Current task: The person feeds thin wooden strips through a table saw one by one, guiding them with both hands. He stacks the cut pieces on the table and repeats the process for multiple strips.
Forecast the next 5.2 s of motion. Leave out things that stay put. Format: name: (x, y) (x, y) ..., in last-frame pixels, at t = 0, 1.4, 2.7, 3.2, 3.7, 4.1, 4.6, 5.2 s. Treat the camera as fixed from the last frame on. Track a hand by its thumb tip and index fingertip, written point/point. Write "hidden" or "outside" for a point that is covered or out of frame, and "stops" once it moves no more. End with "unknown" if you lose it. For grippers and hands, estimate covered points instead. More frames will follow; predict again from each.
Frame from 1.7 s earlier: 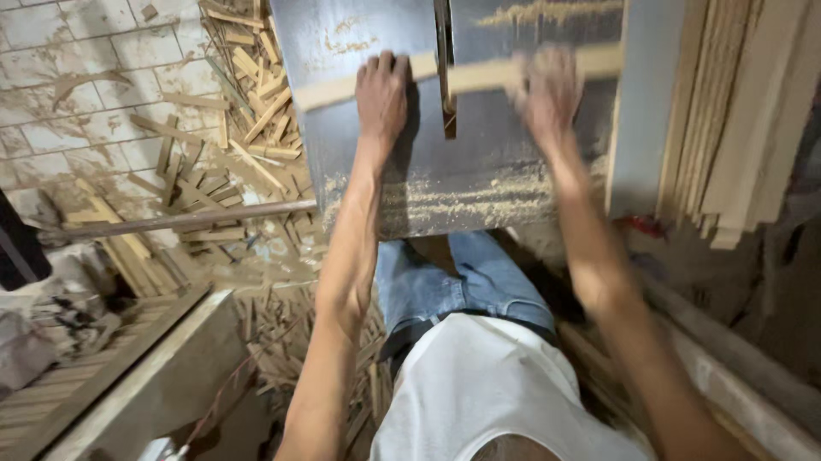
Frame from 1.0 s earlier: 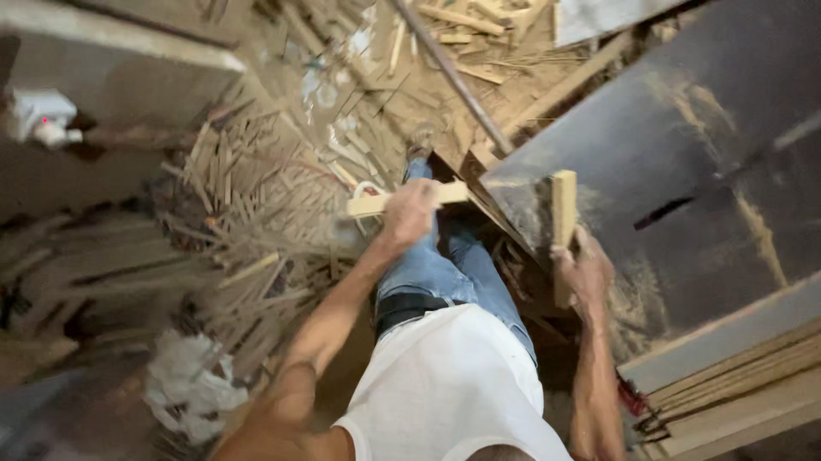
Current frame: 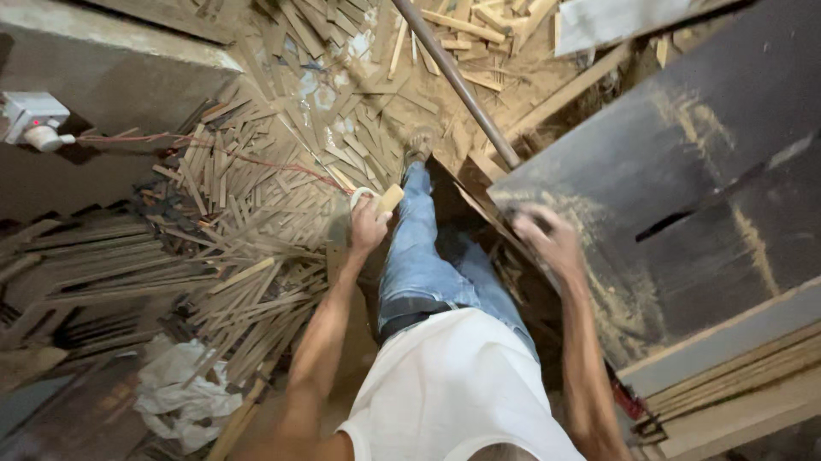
thin wooden strip: hidden (706, 400) (619, 224) (629, 231) (650, 221) (688, 236) (579, 237) hidden
short wooden strip: hidden hidden hidden hidden hidden (649, 148) (431, 208) hidden
left hand: (393, 208)/(385, 193) (441, 235)/(436, 230) (602, 215)/(620, 200) (613, 215)/(627, 193) (637, 201)/(655, 177) (659, 188)/(677, 166) (449, 205)/(452, 186) (373, 248)/(366, 246)
right hand: (519, 222)/(520, 211) (691, 387)/(710, 403) (619, 250)/(649, 250) (621, 251)/(649, 256) (639, 248)/(671, 248) (669, 238)/(699, 240) (571, 258)/(590, 236) (417, 163)/(425, 125)

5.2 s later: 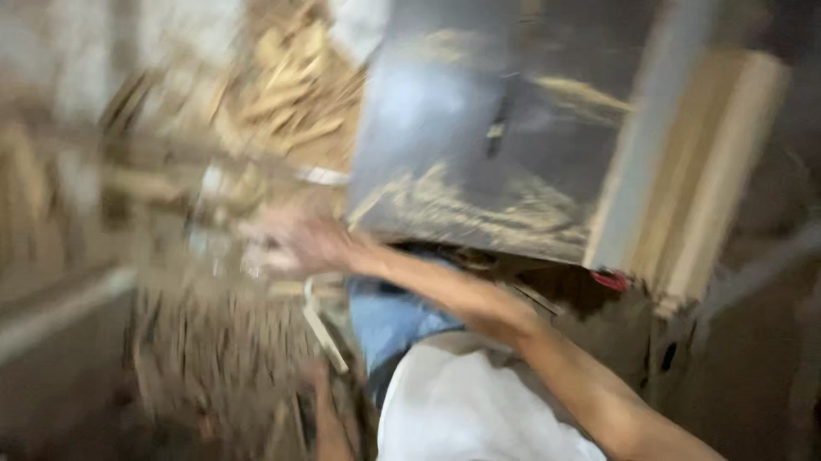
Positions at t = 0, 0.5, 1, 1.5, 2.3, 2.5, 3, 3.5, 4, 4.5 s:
bundle of wooden strips: hidden (695, 229) (670, 248) (681, 243) (540, 192) (543, 201) (531, 216) (532, 219) (520, 199) (511, 207)
left hand: (324, 334)/(320, 337) (365, 269)/(364, 271) (371, 280)/(366, 283) (371, 281)/(366, 275) (548, 234)/(538, 223) (530, 254)/(526, 240) (510, 260)/(515, 249) (527, 261)/(522, 245) (492, 268)/(491, 241) (445, 282)/(437, 215)
right hand: (254, 260)/(233, 227) (685, 251)/(705, 250) (660, 236)/(681, 241) (669, 235)/(676, 242) (550, 215)/(532, 207) (550, 224)/(526, 218) (526, 244)/(528, 238) (533, 240)/(515, 232) (515, 228)/(509, 225) (496, 210)/(482, 183)

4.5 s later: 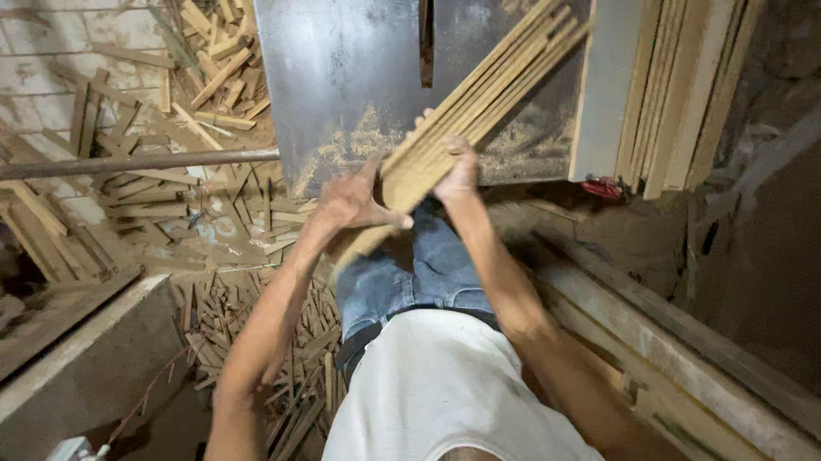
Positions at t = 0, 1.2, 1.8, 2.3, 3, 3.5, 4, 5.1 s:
bundle of wooden strips: (462, 128) (404, 151) (421, 132) (443, 130) (437, 132) stops
thin wooden strip: hidden hidden hidden hidden (429, 106) (432, 82) (432, 77) (439, 37)
left hand: (407, 227)/(388, 157) (359, 171)/(355, 123) (285, 146)/(253, 115) (315, 133)/(294, 102) (338, 104)/(324, 91) (371, 96)/(376, 68) (378, 102)/(379, 62) (368, 45)/(375, 25)
right hand: (443, 137)/(428, 109) (493, 155)/(485, 108) (485, 161)/(492, 104) (482, 155)/(494, 107) (497, 98)/(495, 98) (480, 95)/(478, 66) (500, 69)/(478, 62) (472, 55)/(477, 26)

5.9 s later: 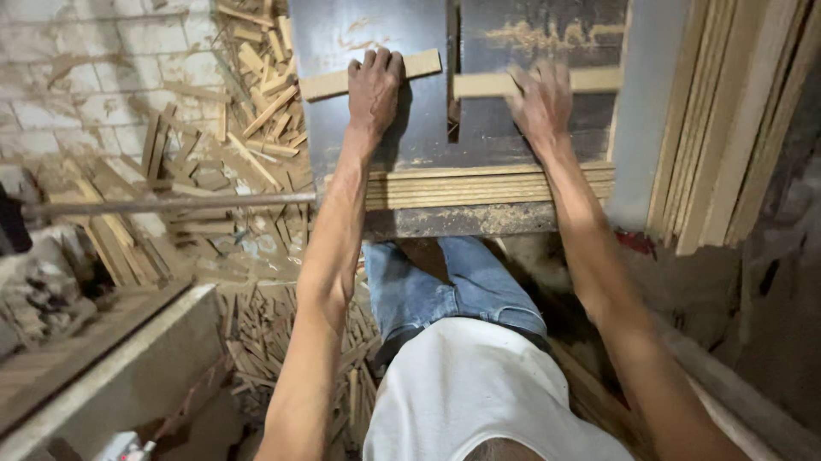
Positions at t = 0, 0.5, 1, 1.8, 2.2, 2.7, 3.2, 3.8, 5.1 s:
bundle of wooden strips: (481, 187) (481, 187) (481, 187) (453, 179) (467, 194) stops
thin wooden strip: (536, 82) (420, 158) (162, 280) hidden hidden hidden hidden hidden hidden
short wooden strip: (369, 74) (274, 264) (326, 353) hidden hidden hidden hidden hidden hidden
thin wooden strip: hidden hidden hidden hidden (463, 153) (464, 137) (465, 128) (469, 85) (222, 266)
left hand: (392, 72)/(397, 54) (284, 269)/(262, 267) (328, 344)/(320, 339) (346, 230)/(337, 219) (411, 157)/(405, 140) (406, 150)/(413, 133) (410, 139)/(413, 119) (407, 95)/(411, 76) (337, 348)/(336, 354)
right hand: (511, 95)/(511, 70) (426, 182)/(422, 161) (207, 289)/(190, 273) (531, 168)/(533, 147) (527, 141)/(522, 133) (530, 139)/(523, 121) (509, 138)/(518, 111) (511, 98)/(523, 74) (226, 283)/(228, 255)

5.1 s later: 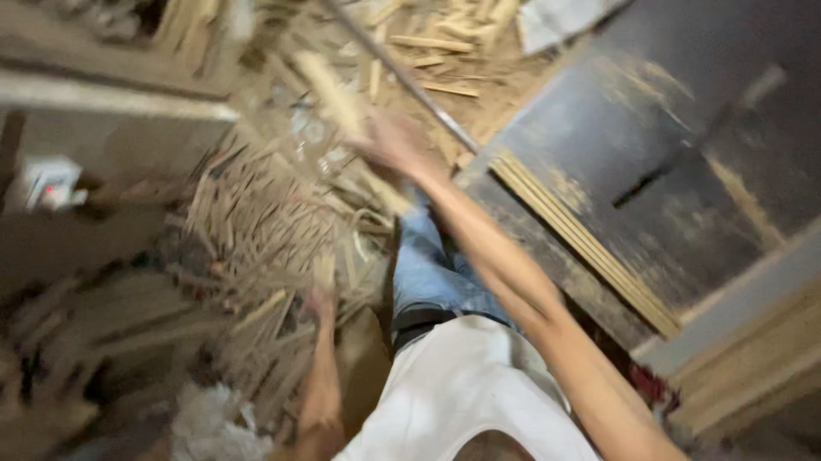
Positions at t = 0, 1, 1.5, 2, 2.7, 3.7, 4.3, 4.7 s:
thin wooden strip: hidden (575, 239) (590, 225) (595, 220) (602, 211) (657, 179) (671, 234) (429, 195)
short wooden strip: hidden hidden hidden hidden hidden hidden (474, 130) (336, 294)
left hand: (336, 272)/(327, 275) (545, 203)/(553, 188) (547, 211)/(573, 193) (544, 189)/(573, 178) (556, 176)/(583, 166) (608, 135)/(635, 123) (459, 152)/(460, 123) (347, 295)/(343, 291)
right hand: (345, 144)/(362, 125) (601, 277)/(608, 265) (616, 264)/(633, 254) (641, 271)/(643, 243) (616, 253)/(638, 238) (672, 212)/(695, 201) (655, 237)/(679, 227) (413, 196)/(417, 169)

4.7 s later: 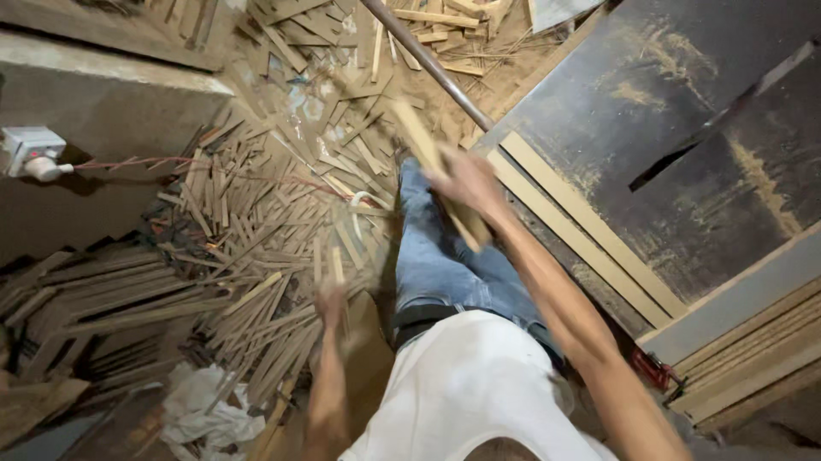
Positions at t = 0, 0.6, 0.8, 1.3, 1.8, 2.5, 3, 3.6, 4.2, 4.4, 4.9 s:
bundle of wooden strips: (588, 230) (588, 230) (576, 239) (568, 245) (566, 236) (624, 191) (645, 174) (687, 151) (556, 213) (450, 192) hidden
short wooden strip: hidden hidden hidden hidden hidden hidden hidden (635, 88) (377, 217) (341, 282) hidden
left hand: (347, 276)/(343, 273) (446, 219)/(449, 199) (528, 199)/(548, 185) (495, 203)/(524, 188) (496, 196)/(526, 177) (583, 147)/(602, 139) (603, 134)/(621, 124) (646, 105)/(664, 96) (379, 225)/(370, 205) (355, 277)/(342, 273) (401, 254)/(383, 246)
right hand: (422, 173)/(426, 145) (548, 256)/(566, 235) (625, 289)/(633, 275) (605, 303)/(625, 279) (606, 286)/(618, 273) (633, 221)/(660, 211) (644, 204)/(678, 197) (682, 184)/(717, 172) (556, 235)/(564, 226) (445, 195)/(443, 177) (466, 193)/(469, 172)

